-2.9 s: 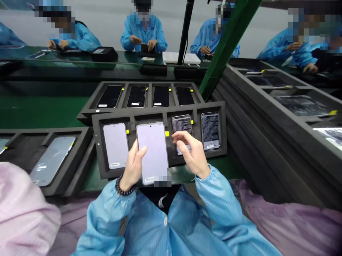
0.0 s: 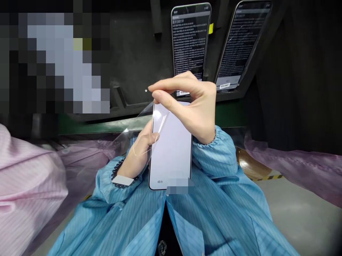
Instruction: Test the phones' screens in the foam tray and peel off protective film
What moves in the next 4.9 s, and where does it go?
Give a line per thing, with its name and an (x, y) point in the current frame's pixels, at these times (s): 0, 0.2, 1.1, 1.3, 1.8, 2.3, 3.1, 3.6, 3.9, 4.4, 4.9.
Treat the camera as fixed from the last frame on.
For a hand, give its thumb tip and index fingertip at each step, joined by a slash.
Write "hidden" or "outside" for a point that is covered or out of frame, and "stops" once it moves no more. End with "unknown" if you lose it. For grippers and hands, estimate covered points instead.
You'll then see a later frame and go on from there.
smartphone with yellow tab: (171, 144) (170, 145) (163, 137) (165, 139) (115, 50) (133, 66) stops
smartphone with yellow tab: (67, 64) (67, 64) (67, 64) (67, 64) (67, 64) (67, 64) (63, 75) (153, 124) (160, 133) (163, 146) (168, 132)
clear protective film: (131, 146) (129, 147) (148, 169) (145, 175) hidden hidden hidden hidden hidden hidden hidden
left hand: (162, 130)/(169, 114) (161, 130)/(168, 113) (151, 131)/(156, 118) (152, 134)/(159, 120) (107, 53)/(110, 38) (80, 39)/(96, 46) (67, 72)/(53, 56) (136, 107)/(128, 88) (149, 118)/(140, 100) (147, 135)/(140, 107) (155, 121)/(151, 103)
right hand: (152, 90)/(147, 90) (148, 88)/(146, 88) (162, 188)/(169, 195) (169, 196)/(169, 197) (183, 122)/(187, 103) (196, 100)/(197, 90) (196, 99)/(188, 97) (190, 92)/(184, 97) (174, 116)/(183, 128) (197, 194)/(192, 171) (164, 131)/(179, 139)

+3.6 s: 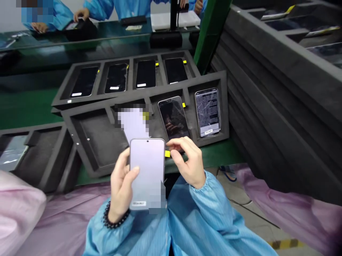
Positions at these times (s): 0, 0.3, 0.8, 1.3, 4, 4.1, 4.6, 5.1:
smartphone with yellow tab: (147, 174) (153, 182) (153, 196) (160, 179) (99, 139) stops
left hand: (134, 162)/(130, 147) (143, 170)/(138, 155) (139, 187)/(136, 164) (148, 173)/(146, 156) (63, 169)/(62, 157) (80, 178)/(80, 166) (103, 165)/(90, 161) (108, 176)/(101, 162)
right hand: (171, 148)/(168, 151) (159, 170)/(169, 178) (161, 243)/(172, 223) (145, 189)/(160, 191) (171, 221)/(157, 186) (158, 164)/(149, 161) (148, 154)/(139, 149) (141, 161)/(133, 153)

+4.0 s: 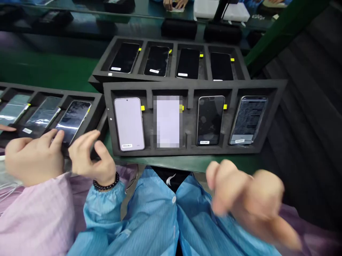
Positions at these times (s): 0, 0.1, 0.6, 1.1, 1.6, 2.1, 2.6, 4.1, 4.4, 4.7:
left hand: (101, 142)/(100, 131) (110, 154)/(112, 143) (128, 147)/(119, 140) (130, 158)/(127, 144) (128, 161)/(120, 146) (128, 160)/(125, 142) (127, 159)/(123, 141) (125, 163)/(122, 143) (129, 160)/(129, 142) (125, 163)/(121, 144)
right hand: (253, 237)/(212, 189) (206, 165)/(193, 159) (178, 149)/(170, 141) (165, 153)/(159, 143) stops

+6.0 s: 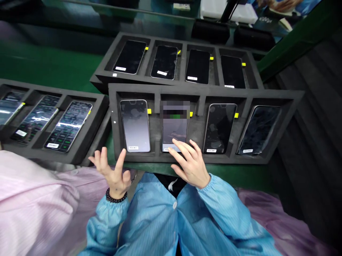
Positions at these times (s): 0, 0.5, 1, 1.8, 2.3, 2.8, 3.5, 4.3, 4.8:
smartphone with yellow tab: (175, 127) (175, 127) (175, 127) (175, 127) (175, 127) (175, 127) (175, 127) (173, 132) (149, 136)
smartphone with yellow tab: (136, 126) (136, 126) (136, 126) (136, 126) (136, 126) (136, 126) (136, 126) (135, 132) (106, 134)
black foam tray with phones: (199, 126) (199, 126) (199, 126) (199, 126) (199, 126) (199, 126) (199, 126) (203, 134) (178, 140)
left hand: (129, 172)/(124, 152) (128, 171)/(123, 150) (124, 162)/(118, 137) (121, 160)/(115, 137) (138, 146)/(141, 127) (141, 145)/(143, 127) (137, 147)/(137, 126) (109, 134)/(111, 131) unknown
right hand: (172, 163)/(166, 149) (172, 162)/(167, 148) (183, 149)/(178, 137) (190, 146)/(182, 138) (190, 144)/(184, 133) (191, 144)/(184, 135) (203, 145)/(201, 130) (268, 149)/(287, 141) unknown

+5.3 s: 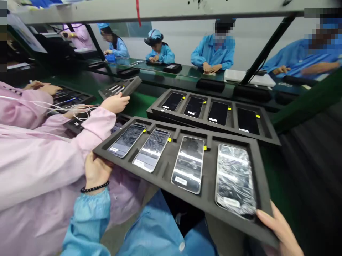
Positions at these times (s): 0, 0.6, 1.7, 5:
smartphone with yellow tab: (152, 150) (153, 150) (89, 118) hidden
smartphone with yellow tab: (127, 139) (133, 138) (75, 115) hidden
black foam tray with phones: (174, 160) (169, 160) (104, 121) (141, 140)
left hand: (101, 146)/(108, 143) (143, 176)/(138, 174) (90, 132)/(100, 133) (177, 233)/(195, 210)
right hand: (255, 207)/(250, 189) (226, 196)/(217, 191) (128, 133)/(134, 127) unknown

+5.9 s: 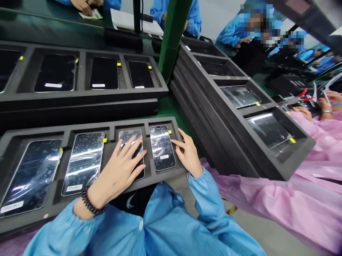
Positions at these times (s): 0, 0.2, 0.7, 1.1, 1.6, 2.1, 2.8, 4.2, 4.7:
left hand: (142, 165)/(145, 152) (141, 163)/(144, 152) (138, 156)/(140, 148) (119, 165)/(124, 138) (112, 191)/(127, 169) (121, 160)/(130, 140) (107, 173)/(128, 155) (112, 157)/(119, 137) (104, 157)/(113, 136)
right hand: (178, 146)/(169, 140) (179, 148)/(168, 143) (179, 146)/(167, 141) (180, 152)/(180, 132) (172, 166)/(165, 163) (171, 147)/(170, 134) (172, 149)/(166, 153) (162, 144)/(157, 138) (170, 143)/(167, 135)

